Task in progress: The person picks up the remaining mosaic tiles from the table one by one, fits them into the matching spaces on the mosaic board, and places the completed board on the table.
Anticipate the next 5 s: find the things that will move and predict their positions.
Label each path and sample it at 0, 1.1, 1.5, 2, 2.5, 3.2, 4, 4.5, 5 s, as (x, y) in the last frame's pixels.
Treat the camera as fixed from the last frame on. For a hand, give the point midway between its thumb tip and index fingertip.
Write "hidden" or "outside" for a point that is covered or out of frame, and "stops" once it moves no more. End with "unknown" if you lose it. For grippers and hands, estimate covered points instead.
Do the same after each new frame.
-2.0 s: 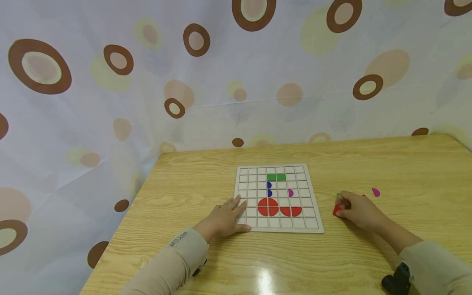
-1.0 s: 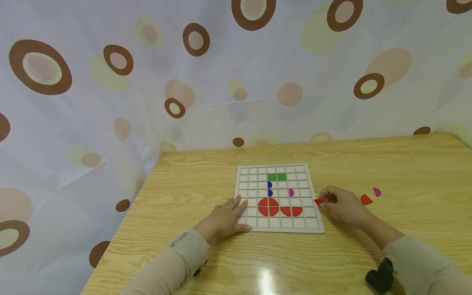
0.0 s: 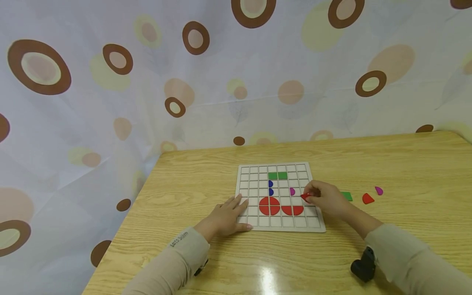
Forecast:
red quarter-circle tile: (305, 197) (290, 195) (287, 197) (286, 198) stops
right hand: (308, 194) (293, 193) (290, 193) (289, 194) (288, 196) (289, 196) (290, 198) (293, 197) (307, 197)

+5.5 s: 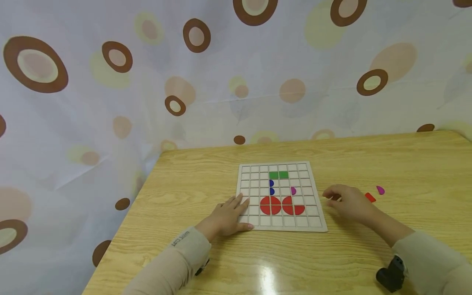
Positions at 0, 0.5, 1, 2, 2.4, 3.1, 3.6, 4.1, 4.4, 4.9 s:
red quarter-circle tile: (370, 197) (369, 197) (368, 197) (369, 196) (364, 197) (367, 198) (368, 199) (362, 197) (356, 197) (344, 198)
right hand: (326, 197) (346, 197) (361, 196) (366, 198) (365, 199) (364, 199) (367, 199) (359, 198) (353, 198) (343, 198)

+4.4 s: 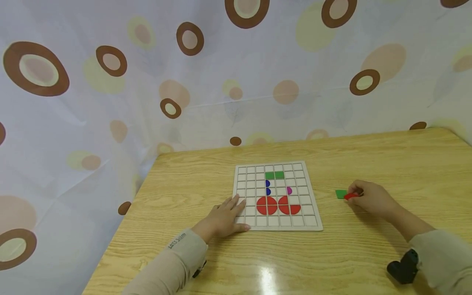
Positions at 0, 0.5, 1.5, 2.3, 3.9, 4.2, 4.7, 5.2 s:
red quarter-circle tile: (350, 195) (339, 197) (316, 193) (303, 196) (293, 198) stops
right hand: (348, 196) (338, 196) (316, 192) (302, 189) (293, 194) stops

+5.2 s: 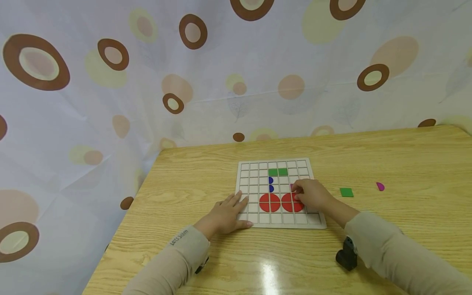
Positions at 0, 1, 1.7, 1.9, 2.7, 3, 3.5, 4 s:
right hand: (296, 192) (322, 189) (346, 186) (353, 185) (375, 181) (377, 182) stops

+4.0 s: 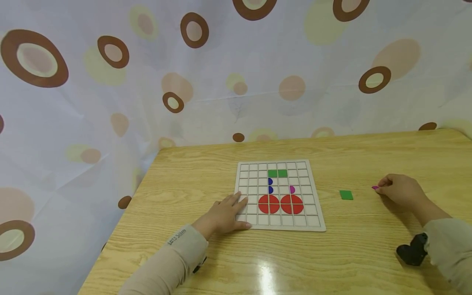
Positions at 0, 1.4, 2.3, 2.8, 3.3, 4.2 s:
magenta semicircle tile: (375, 188) (347, 184) (321, 181) (307, 182) (299, 181) (292, 181)
right hand: (377, 187) (349, 183) (321, 179) (309, 179) (301, 176) (294, 176)

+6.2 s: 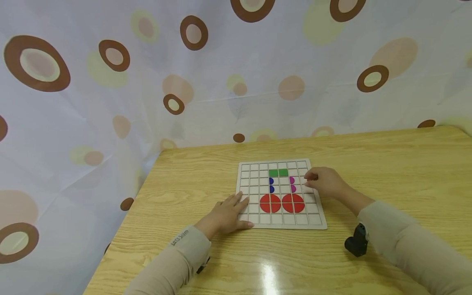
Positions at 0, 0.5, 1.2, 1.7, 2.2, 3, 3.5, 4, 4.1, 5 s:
green square tile: hidden hidden (346, 192) (346, 192) (347, 192) (339, 192) (325, 182) (311, 175) (308, 174) (296, 170)
right hand: (308, 179) (323, 181) (340, 186) (346, 189) (347, 192) (342, 188) (328, 179) (315, 171) (313, 170) (301, 167)

